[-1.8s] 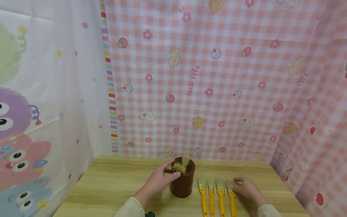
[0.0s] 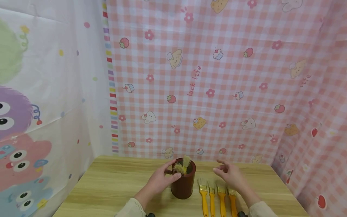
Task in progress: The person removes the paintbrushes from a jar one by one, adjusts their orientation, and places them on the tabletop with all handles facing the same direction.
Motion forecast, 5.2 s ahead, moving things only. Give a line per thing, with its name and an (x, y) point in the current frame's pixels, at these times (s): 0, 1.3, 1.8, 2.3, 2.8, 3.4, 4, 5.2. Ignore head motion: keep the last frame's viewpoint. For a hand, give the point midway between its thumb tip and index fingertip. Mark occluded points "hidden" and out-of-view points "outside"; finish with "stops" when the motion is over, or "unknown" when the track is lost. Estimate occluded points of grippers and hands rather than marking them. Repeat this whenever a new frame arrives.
wide yellow-handled paintbrush: (180, 169) (178, 165) (178, 166) (181, 162) (190, 156) (231, 162) (246, 194) (244, 201)
right hand: (211, 162) (178, 157) (177, 159) (180, 150) (195, 140) (231, 144) (239, 173) (238, 184)

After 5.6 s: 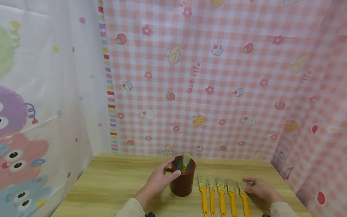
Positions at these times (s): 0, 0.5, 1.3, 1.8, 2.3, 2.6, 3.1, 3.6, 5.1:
right hand: (238, 180) (238, 180) (239, 181) (238, 180) (239, 168) (217, 157) (188, 154) (185, 153) (181, 151)

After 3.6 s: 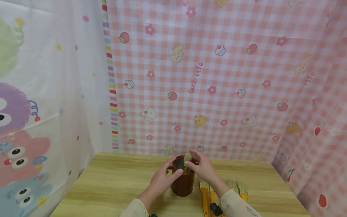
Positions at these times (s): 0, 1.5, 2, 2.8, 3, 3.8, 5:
narrow yellow-handled paintbrush: (185, 166) (184, 164) (199, 148) (259, 170) (262, 178) (258, 199) (255, 200)
right hand: (186, 153) (183, 151) (203, 132) (257, 152) (259, 159) (250, 179) (247, 182)

